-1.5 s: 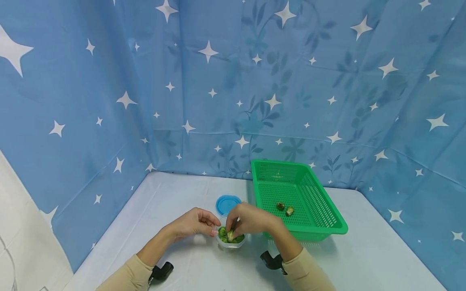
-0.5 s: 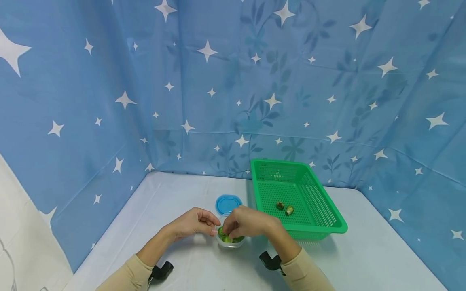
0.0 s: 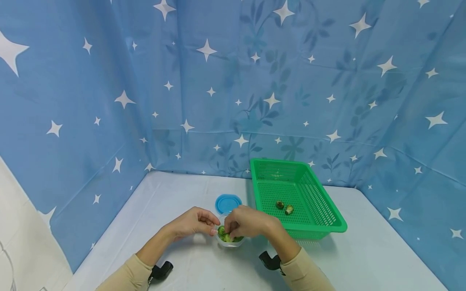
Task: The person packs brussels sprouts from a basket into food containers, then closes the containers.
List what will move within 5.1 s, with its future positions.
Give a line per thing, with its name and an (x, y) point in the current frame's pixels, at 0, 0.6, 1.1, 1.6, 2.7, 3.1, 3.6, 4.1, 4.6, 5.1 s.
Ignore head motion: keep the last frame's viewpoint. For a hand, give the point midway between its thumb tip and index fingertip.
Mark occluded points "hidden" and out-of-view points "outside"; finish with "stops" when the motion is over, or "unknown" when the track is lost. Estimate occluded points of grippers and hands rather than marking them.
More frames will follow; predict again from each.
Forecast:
right hand: (232, 238) (231, 240) (232, 240) (231, 239) (255, 189) (267, 178) (279, 176) (284, 190) (288, 200) (289, 204)

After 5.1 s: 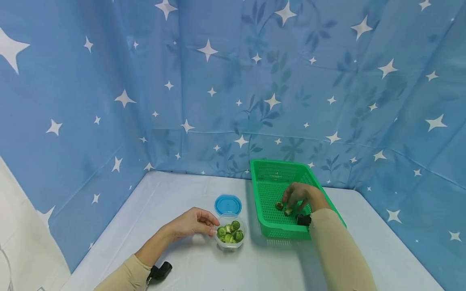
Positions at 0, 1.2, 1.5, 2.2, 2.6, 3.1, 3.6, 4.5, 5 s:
brussels sprout with pale stem: (288, 211) (286, 207) (285, 202) (275, 183) (261, 175) (249, 179) (243, 187) (237, 199) (230, 209)
right hand: (289, 205) (290, 207) (288, 201) (276, 181) (262, 175) (251, 179) (247, 188) (242, 202) (235, 212)

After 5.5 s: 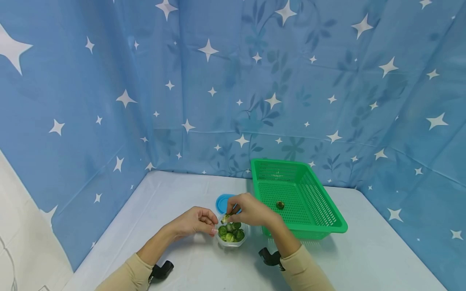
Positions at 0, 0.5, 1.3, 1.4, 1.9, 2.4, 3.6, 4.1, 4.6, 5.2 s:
brussels sprout with pale stem: (226, 218) (226, 223) (223, 229) stops
right hand: (231, 221) (230, 226) (226, 232) (226, 232) (227, 230) (227, 231) (227, 231) (227, 229) (232, 205) (251, 181)

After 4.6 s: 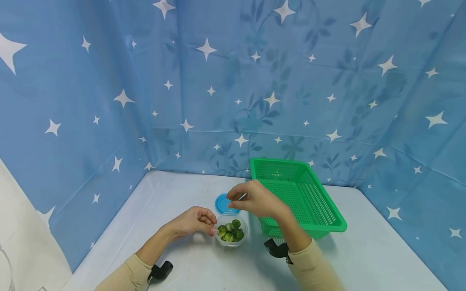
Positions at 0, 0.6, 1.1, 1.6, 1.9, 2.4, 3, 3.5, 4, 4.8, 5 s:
right hand: (231, 205) (250, 181) (262, 175) (267, 176) (269, 177) (272, 187) (276, 196) (279, 201) (281, 204) (281, 204) (279, 201)

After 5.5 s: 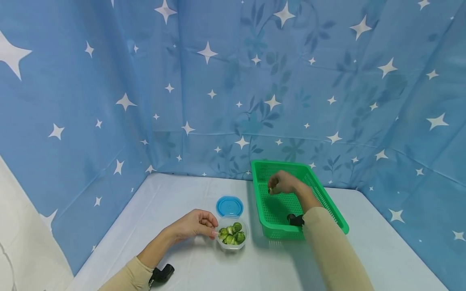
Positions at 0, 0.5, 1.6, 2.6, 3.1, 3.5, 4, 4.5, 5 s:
dark green brussels sprout: (271, 190) (265, 176) (249, 178) (239, 198) (235, 206) (234, 209) (230, 215) (228, 222) (228, 224)
right hand: (273, 191) (266, 177) (250, 182) (241, 200) (237, 207) (234, 212) (231, 219) (229, 225) (229, 227)

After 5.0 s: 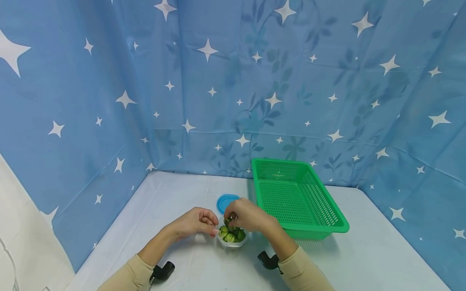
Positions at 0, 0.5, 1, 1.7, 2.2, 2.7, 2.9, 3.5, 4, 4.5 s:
blue plastic container lid: (229, 204) (229, 204) (229, 204) (229, 204) (229, 204) (230, 204) (230, 204) (229, 199) (228, 194) (225, 194)
left hand: (221, 229) (221, 230) (221, 230) (221, 229) (221, 230) (221, 210) (225, 206) (224, 202) (223, 197) (219, 198)
right hand: (230, 225) (230, 224) (222, 202) (227, 197) (235, 199) (239, 199) (239, 200) (243, 200) (242, 194) (236, 193)

